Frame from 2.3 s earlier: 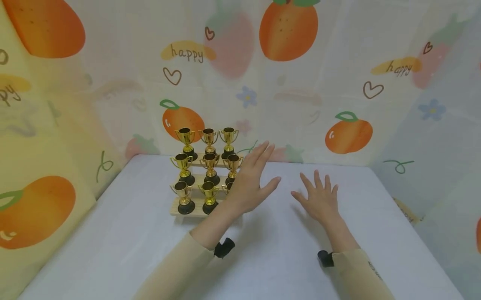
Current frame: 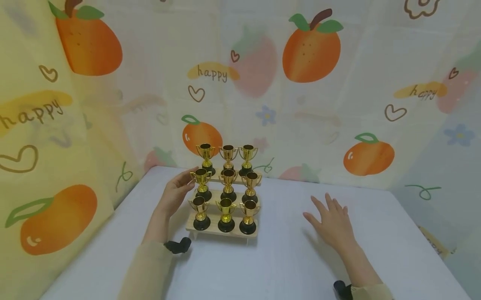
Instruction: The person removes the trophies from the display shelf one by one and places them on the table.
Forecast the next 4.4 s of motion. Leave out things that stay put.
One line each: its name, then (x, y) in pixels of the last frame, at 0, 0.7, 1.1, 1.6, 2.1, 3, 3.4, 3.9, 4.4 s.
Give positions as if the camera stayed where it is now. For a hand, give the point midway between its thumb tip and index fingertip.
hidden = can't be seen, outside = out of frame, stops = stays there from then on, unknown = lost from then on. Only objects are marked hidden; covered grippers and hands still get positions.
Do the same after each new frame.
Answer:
small gold trophy with black base: (249, 216) (249, 216) (249, 216) (249, 216) (249, 216) (249, 216) (249, 216) (250, 216) (261, 214)

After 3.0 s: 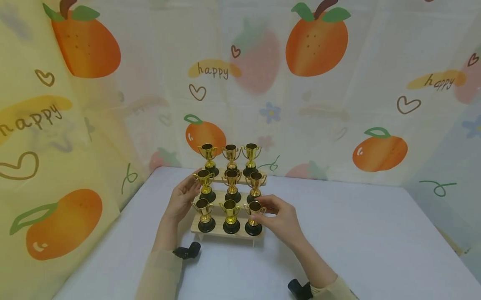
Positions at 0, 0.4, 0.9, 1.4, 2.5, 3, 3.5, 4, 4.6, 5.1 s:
small gold trophy with black base: (254, 217) (254, 217) (255, 218) (266, 216) (289, 203) (291, 193) stops
right hand: (248, 208) (247, 208) (249, 207) (261, 205) (284, 192) (287, 182) (287, 182) (288, 183) (296, 174) (269, 183)

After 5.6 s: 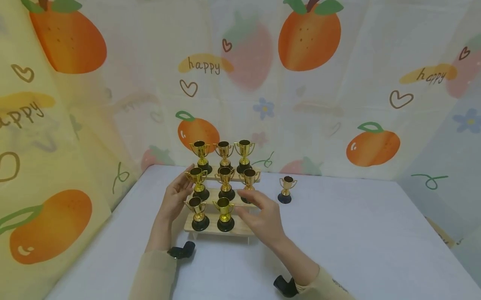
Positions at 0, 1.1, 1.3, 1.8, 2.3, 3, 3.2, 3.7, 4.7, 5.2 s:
small gold trophy with black base: (225, 214) (224, 214) (224, 214) (224, 214) (226, 215) (228, 216) (233, 217) (250, 217) (271, 211) (279, 210)
right hand: (232, 200) (216, 204) stops

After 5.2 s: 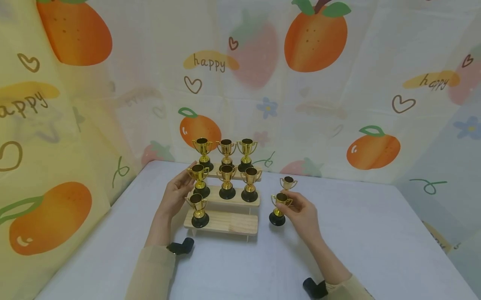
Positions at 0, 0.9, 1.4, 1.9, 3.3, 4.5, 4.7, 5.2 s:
small gold trophy with black base: (279, 209) (299, 200) (304, 196) (306, 192) stops
right hand: (275, 199) (293, 190) (298, 187) (300, 182) (302, 183) (303, 182) (306, 179) (310, 173)

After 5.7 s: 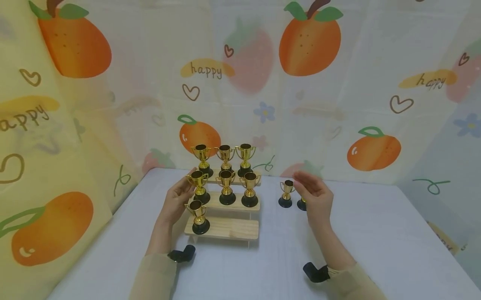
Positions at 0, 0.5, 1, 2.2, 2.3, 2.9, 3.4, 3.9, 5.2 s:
small gold trophy with black base: (198, 217) (198, 217) (198, 217) (198, 216) (198, 216) (198, 217) (197, 217) (199, 218) (224, 221)
right hand: (291, 178) (250, 198) (223, 207) (196, 204) (194, 204) (191, 205) (190, 206) (192, 207) (217, 211)

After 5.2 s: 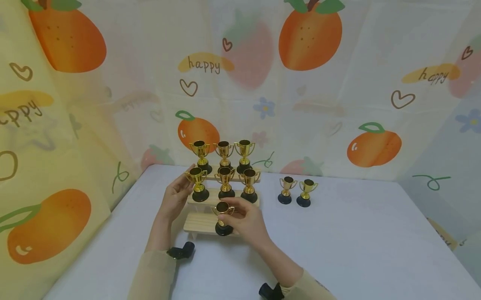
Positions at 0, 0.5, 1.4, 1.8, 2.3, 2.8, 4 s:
small gold trophy with black base: (223, 218) (236, 219) (258, 217) (268, 215) (279, 215) (289, 211) (314, 202)
right hand: (216, 209) (230, 209) (252, 207) (263, 204) (275, 203) (286, 200) (312, 191)

